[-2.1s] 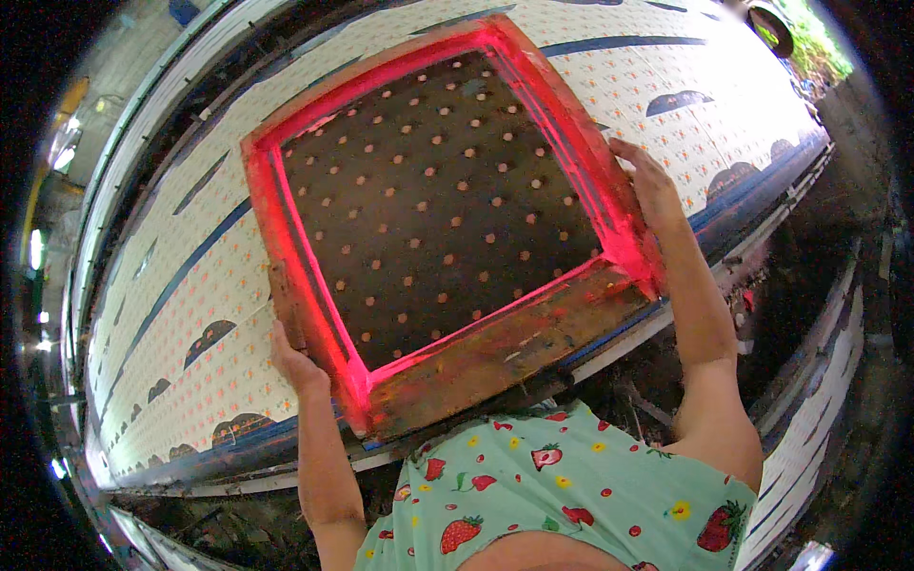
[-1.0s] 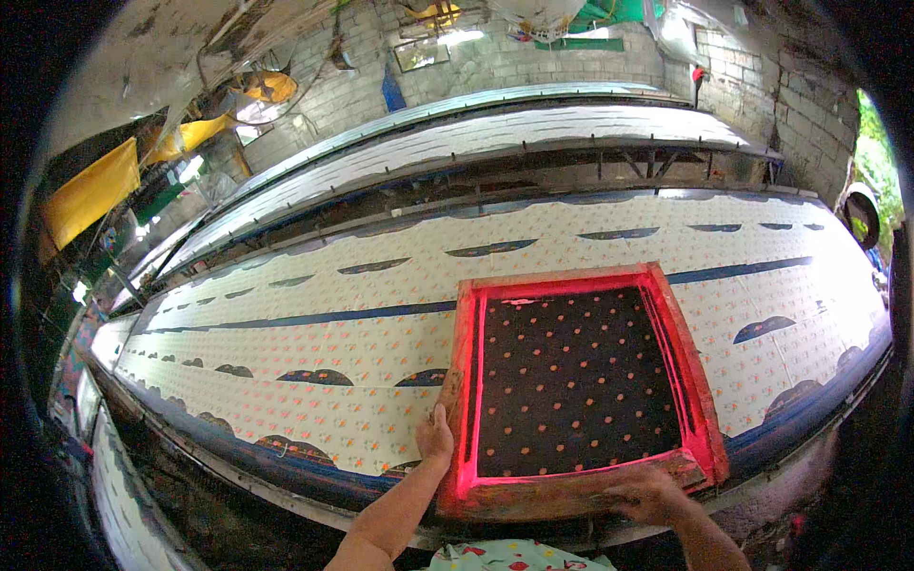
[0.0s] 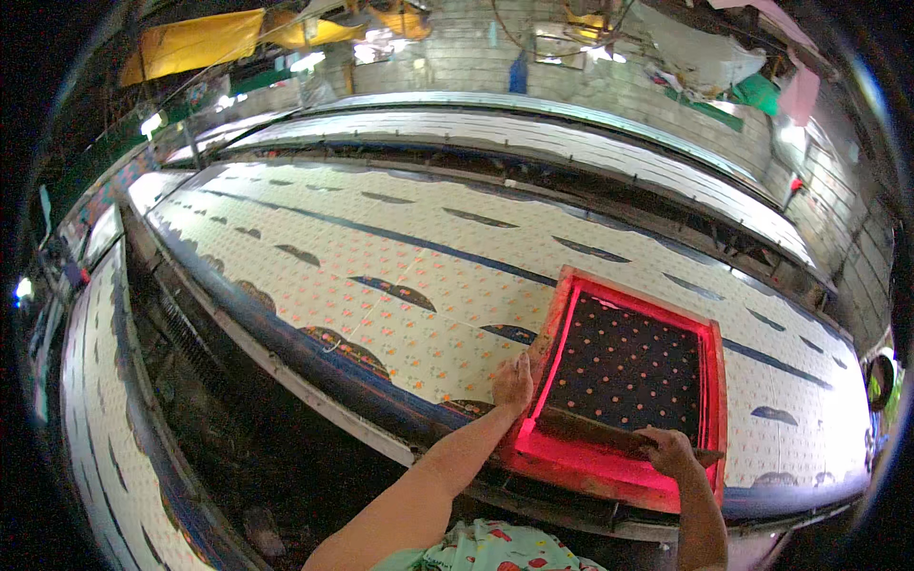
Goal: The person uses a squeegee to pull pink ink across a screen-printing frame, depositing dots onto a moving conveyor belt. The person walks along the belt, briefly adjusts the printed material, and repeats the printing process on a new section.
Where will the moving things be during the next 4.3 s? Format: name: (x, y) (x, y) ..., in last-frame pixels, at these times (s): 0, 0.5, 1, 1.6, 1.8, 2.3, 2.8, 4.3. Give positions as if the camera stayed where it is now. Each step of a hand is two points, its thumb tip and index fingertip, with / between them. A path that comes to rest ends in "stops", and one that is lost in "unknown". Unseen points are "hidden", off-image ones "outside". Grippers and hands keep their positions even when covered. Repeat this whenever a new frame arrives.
pink-stained wooden screen-printing frame: (626, 378) (613, 384) (614, 393) (607, 394) (606, 387) (605, 389) (609, 389) (625, 391)
long wooden squeegee: (626, 438) (595, 433) (591, 438) (626, 317) (624, 303) (620, 308) (616, 388) (588, 469)
left hand: (527, 360)/(520, 358) (493, 344)/(498, 349) (500, 343)/(507, 348) (492, 359)/(488, 353) (491, 360)/(487, 355) (490, 359)/(485, 356) (501, 348)/(495, 347) (479, 336)/(456, 348)
right hand: (644, 449)/(637, 432) (617, 435)/(609, 417) (612, 438)/(604, 426) (637, 314)/(631, 300) (637, 302)/(628, 290) (634, 311)/(628, 297) (634, 392)/(626, 379) (700, 438)/(706, 417)

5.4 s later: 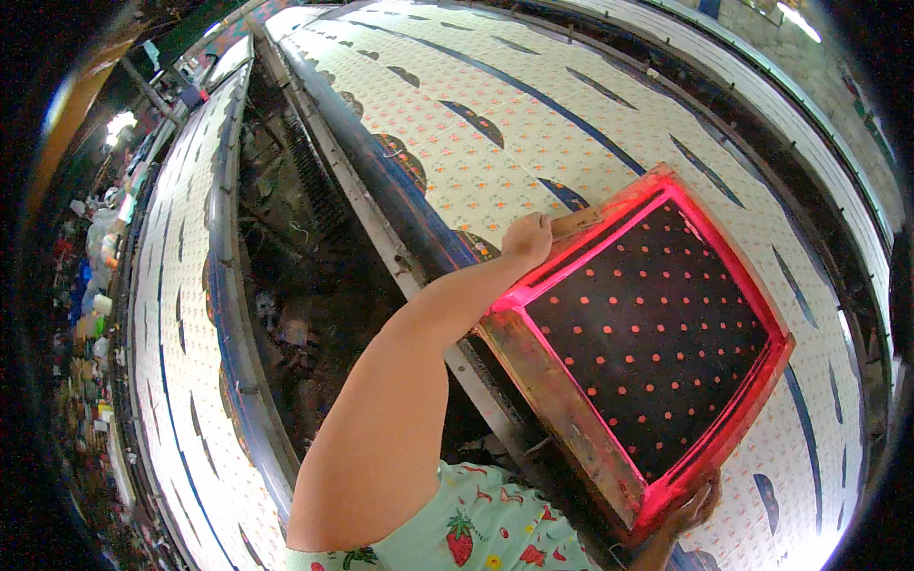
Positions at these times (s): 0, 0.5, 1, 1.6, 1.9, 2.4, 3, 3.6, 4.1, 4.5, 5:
left hand: (547, 215)/(540, 224) (560, 212)/(542, 228) stops
right hand: (709, 485)/(715, 472) (686, 483)/(711, 471) (760, 485)/(766, 462) (696, 487)/(702, 473) (691, 498)/(699, 481) (689, 500)/(698, 483) (688, 499)/(698, 482) (684, 504)/(696, 482) (703, 526)/(713, 498) (706, 528)/(718, 495) (708, 496)/(707, 468)

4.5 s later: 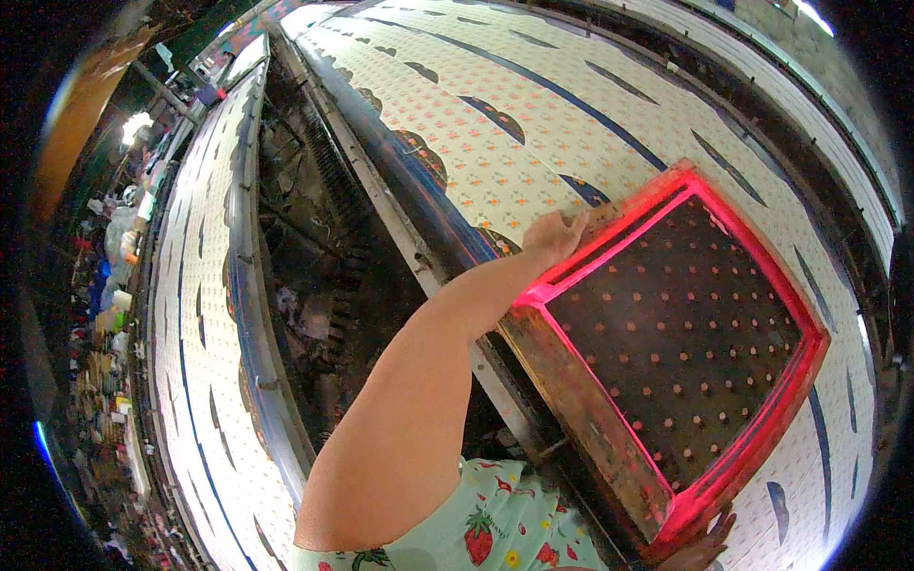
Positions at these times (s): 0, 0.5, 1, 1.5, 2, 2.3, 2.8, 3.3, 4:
pink-stained wooden screen-printing frame: (668, 340) (669, 339) (671, 343) (717, 400) (773, 508) (767, 543) (770, 542) (761, 534) (753, 535)
long wooden squeegee: (583, 414) (585, 412) (579, 416) (618, 468) outside outside outside outside outside
left hand: (586, 215)/(562, 226) (586, 215)/(563, 227) (589, 221)/(572, 231) (591, 197)/(612, 209) (726, 329)/(710, 320) (744, 446)/(739, 433) (741, 472)/(740, 465) (742, 464)/(733, 455) (751, 477)/(740, 448)
right hand: (721, 546)/(736, 512) (726, 513)/(726, 484) (732, 526)/(724, 500) (743, 554)/(754, 518) outside unknown

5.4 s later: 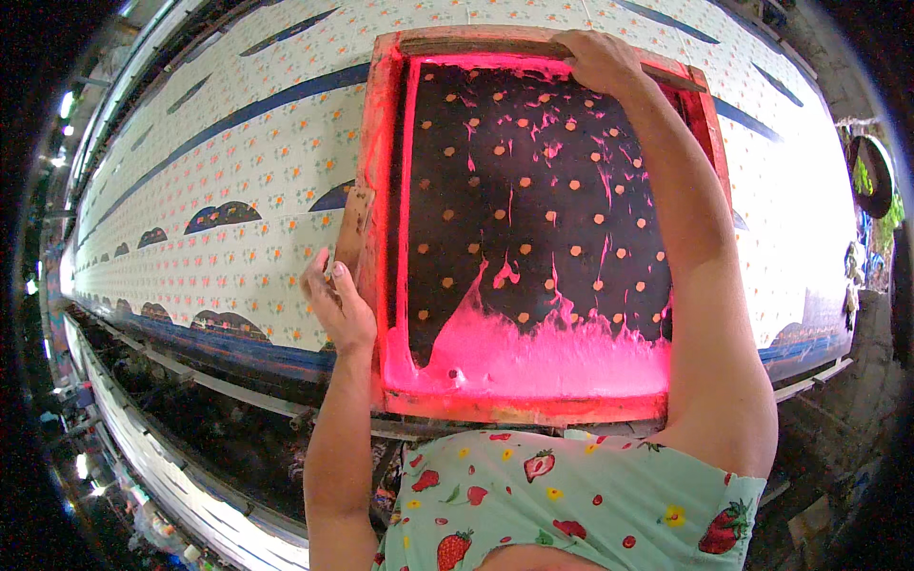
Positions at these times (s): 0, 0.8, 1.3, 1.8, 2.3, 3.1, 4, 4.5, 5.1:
long wooden squeegee: (550, 57) (554, 301) (514, 369) (415, 382) hidden hidden hidden hidden hidden
left hand: (338, 265)/(325, 251) (274, 271)/(278, 245) (170, 420)/(167, 399) (194, 462)/(190, 458) (176, 464)/(178, 462) (137, 438)/(137, 438) (105, 397)/(106, 398) (87, 371)/(86, 372) (81, 368)/(80, 373)
right hand: (570, 57)/(552, 35) (584, 307)/(561, 288) (548, 394)/(550, 359) (321, 302)/(318, 285) (148, 292)/(143, 290) (100, 312)/(99, 311) (83, 311)/(82, 316) (78, 288)/(77, 291) (61, 309)/(56, 308)

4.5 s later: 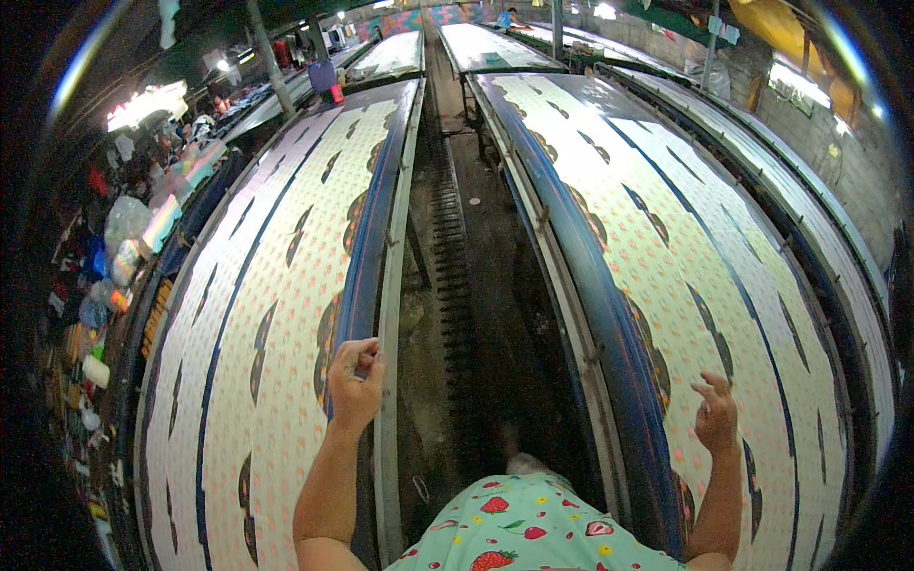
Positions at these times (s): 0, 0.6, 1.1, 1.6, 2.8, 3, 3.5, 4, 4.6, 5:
left hand: (378, 354)/(375, 343) (369, 202)/(353, 185) (371, 151)/(357, 142) (392, 124)/(385, 114) (415, 77)/(409, 69) (403, 91)/(398, 87) (399, 103)/(393, 101) (402, 95)/(394, 91) (405, 83)/(399, 81) (410, 72)/(408, 71)
right hand: (707, 406)/(696, 387) (576, 146)/(584, 121) (490, 98)/(481, 86) (529, 91)/(529, 85) (459, 73)/(464, 64) (491, 83)/(496, 74) (503, 73)/(500, 69) (478, 63)/(474, 60) (456, 67)/(451, 66) (461, 63)/(458, 60)

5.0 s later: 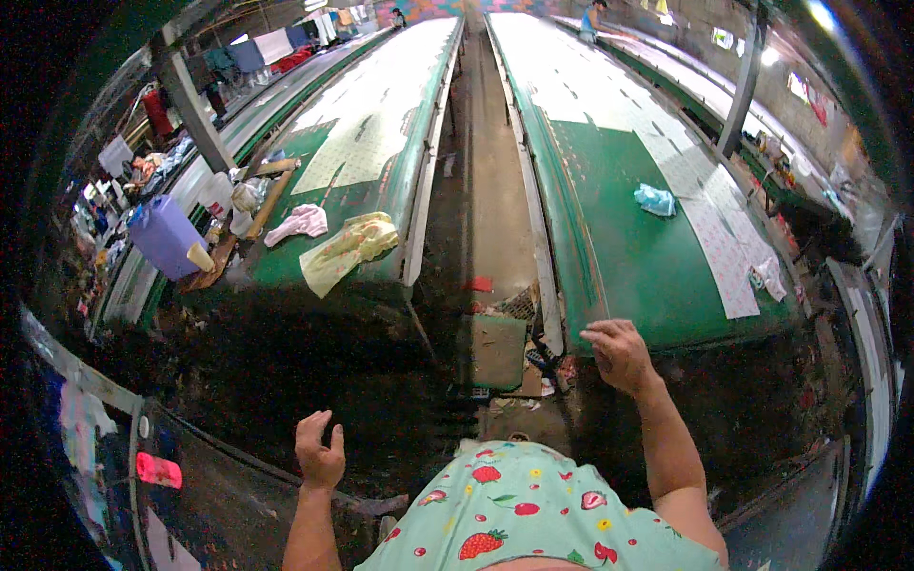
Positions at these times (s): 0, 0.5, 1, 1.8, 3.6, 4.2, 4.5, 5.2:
left hand: (336, 427)/(327, 412) (387, 355)/(384, 349) (397, 278)/(394, 269) (404, 221)/(392, 218) (413, 158)/(405, 159) (449, 93)/(452, 101) (450, 88)/(451, 99) (427, 99)/(424, 103)
right hand: (591, 357)/(583, 335) (570, 296)/(555, 282) (512, 260)/(500, 249) (477, 201)/(476, 201) (470, 163)/(469, 167) (472, 147)/(468, 156) (466, 141)/(462, 148) (475, 117)/(473, 122)

